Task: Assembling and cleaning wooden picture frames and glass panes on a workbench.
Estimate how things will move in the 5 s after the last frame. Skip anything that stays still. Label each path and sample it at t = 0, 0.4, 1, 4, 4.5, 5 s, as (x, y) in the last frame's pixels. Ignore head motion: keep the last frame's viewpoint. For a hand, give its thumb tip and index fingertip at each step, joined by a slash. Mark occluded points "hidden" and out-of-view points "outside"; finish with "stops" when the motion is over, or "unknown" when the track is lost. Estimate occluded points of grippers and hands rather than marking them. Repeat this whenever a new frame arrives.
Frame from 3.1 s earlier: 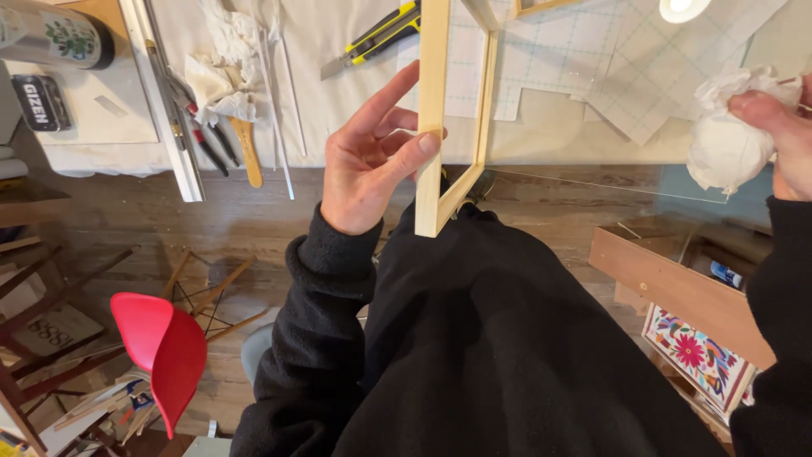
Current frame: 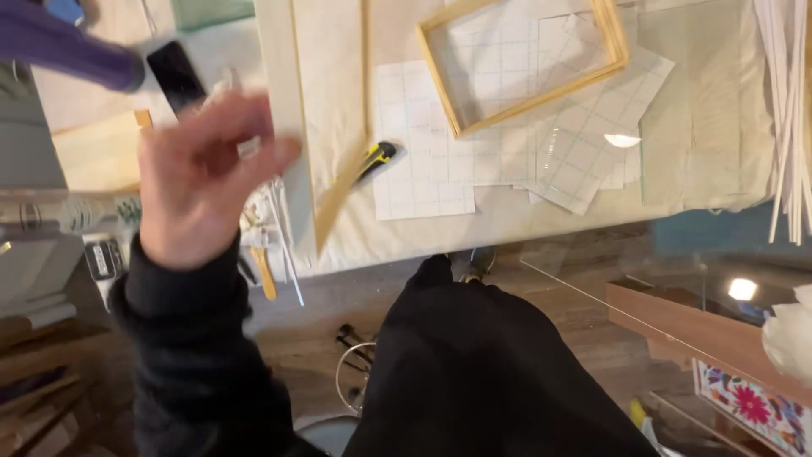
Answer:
light wooden picture frame: (320, 102) (375, 193) (387, 190) (523, 66) stops
light wooden picture frame: hidden hidden hidden hidden (319, 170) (387, 239)
clear glass pane: hidden hidden (524, 168) hidden hidden (575, 195)
crumpled white cleaning cloth: hidden hidden (606, 206) hidden hidden (684, 238)
left hand: (290, 148)/(291, 117) (337, 247)/(340, 221) (342, 232)/(343, 204) unknown

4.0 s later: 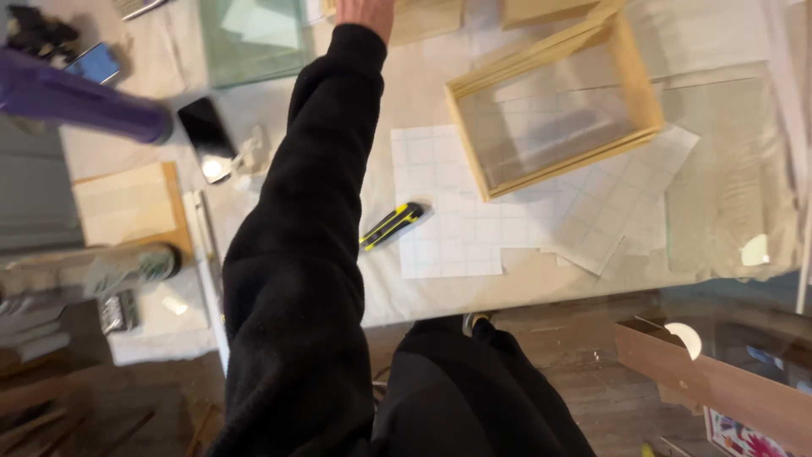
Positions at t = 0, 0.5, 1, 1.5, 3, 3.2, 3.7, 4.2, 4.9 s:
light wooden picture frame: hidden (334, 290) (394, 331) (385, 324) (375, 320) (373, 319) (354, 317) (354, 285) (366, 276)
clear glass pane: hidden hidden (577, 268) (531, 249) (483, 281) (445, 291) (357, 318) (354, 285) (366, 276)
crumpled white cleaning cloth: hidden hidden (686, 319) (623, 284) (541, 312) (494, 329) (495, 334) (466, 291) (473, 287)

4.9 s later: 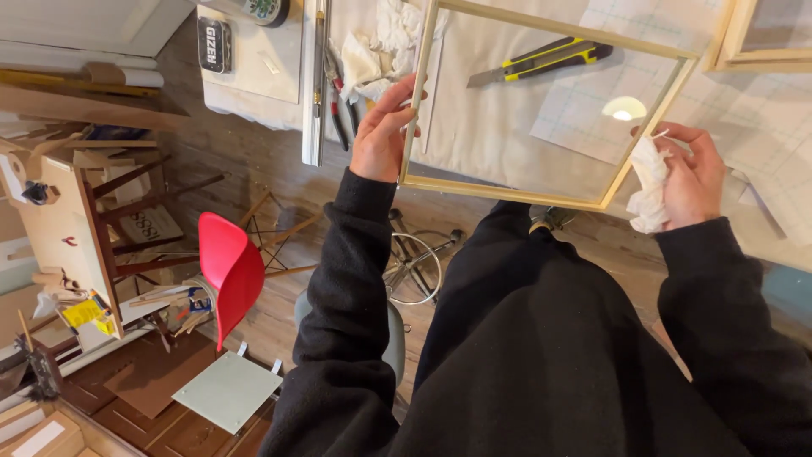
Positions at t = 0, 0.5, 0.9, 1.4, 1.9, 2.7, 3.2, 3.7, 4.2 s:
light wooden picture frame: (543, 104) (545, 131) (516, 140) (530, 131) (527, 127) (550, 129) (580, 149) (671, 188) (706, 199)
clear glass pane: (543, 104) (548, 131) (520, 139) (533, 131) (530, 127) (546, 128) (586, 150) (712, 200) (769, 224)
crumpled white cleaning cloth: (648, 185) (636, 208) (609, 206) (600, 201) (603, 204) (677, 186) (715, 187) (780, 176) outside
left hand: (406, 118)/(416, 79) (428, 135)/(433, 98) (430, 125)/(437, 87) (449, 121)/(453, 81) (440, 116)/(446, 78) (453, 123)/(457, 78) (518, 138)/(526, 103) (693, 202)/(696, 163) (805, 247)/(795, 206)
right hand: (664, 148)/(666, 135) (650, 173)/(648, 150) (620, 172)/(624, 150) (608, 160)/(612, 140) (612, 162)/(611, 144) (705, 184)/(684, 162) (699, 194)/(722, 175) (771, 213)/(773, 181) outside

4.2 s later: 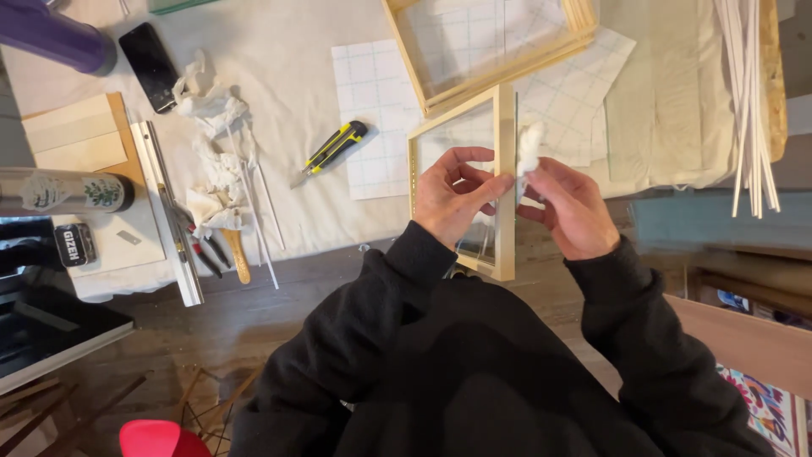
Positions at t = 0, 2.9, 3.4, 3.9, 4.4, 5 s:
light wooden picture frame: (462, 180) (480, 65) (480, 65) (480, 65) (480, 65) hidden
light wooden picture frame: hidden outside (334, 142) (317, 136) (344, 121) (346, 124)
clear glass pane: (488, 178) hidden hidden (526, 145) (505, 123) (500, 114)
crumpled white cleaning cloth: (529, 155) hidden hidden (629, 173) (564, 126) (553, 115)
left hand: (505, 181)/(493, 160) outside (318, 130)/(275, 93) (324, 163)/(296, 130) (330, 131)/(304, 92) (330, 129)/(305, 91)

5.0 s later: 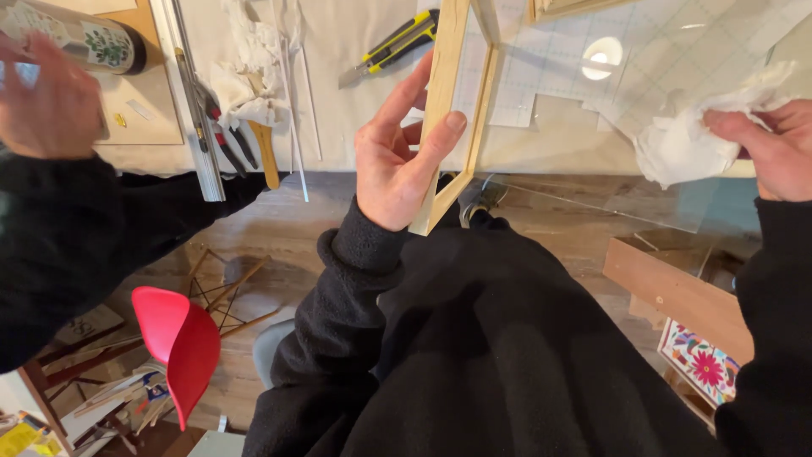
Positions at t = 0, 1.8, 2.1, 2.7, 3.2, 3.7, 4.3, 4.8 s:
light wooden picture frame: (457, 102) outside outside stops
light wooden picture frame: hidden outside outside outside hidden (438, 311) (285, 165) (298, 118)
clear glass pane: (622, 114) hidden hidden hidden (654, 202) (619, 165) (593, 119) (595, 123)
crumpled white cleaning cloth: (691, 137) hidden hidden hidden (744, 254) (708, 213) (666, 161) (666, 159)
left hand: (456, 123)/(431, 56) outside outside outside outside (381, 168)/(389, 132) (378, 150)/(387, 111) (380, 147)/(386, 104)

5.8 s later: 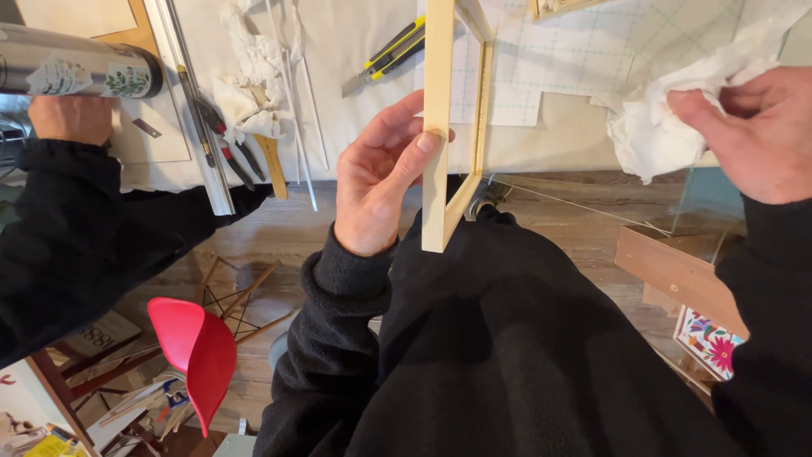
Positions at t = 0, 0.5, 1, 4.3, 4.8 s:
light wooden picture frame: (457, 108) (447, 106) (445, 106) outside outside
light wooden picture frame: hidden hidden hidden outside (444, 134)
clear glass pane: (596, 104) (574, 105) (551, 106) hidden (676, 171)
crumpled white cleaning cloth: (662, 124) (628, 112) (591, 117) hidden (786, 213)
left hand: (428, 143)/(427, 93) (418, 138)/(418, 93) (420, 145)/(409, 96) outside (415, 193)/(420, 156)
right hand: (678, 99)/(679, 94) (633, 86)/(658, 110) (601, 101)/(625, 130) unknown

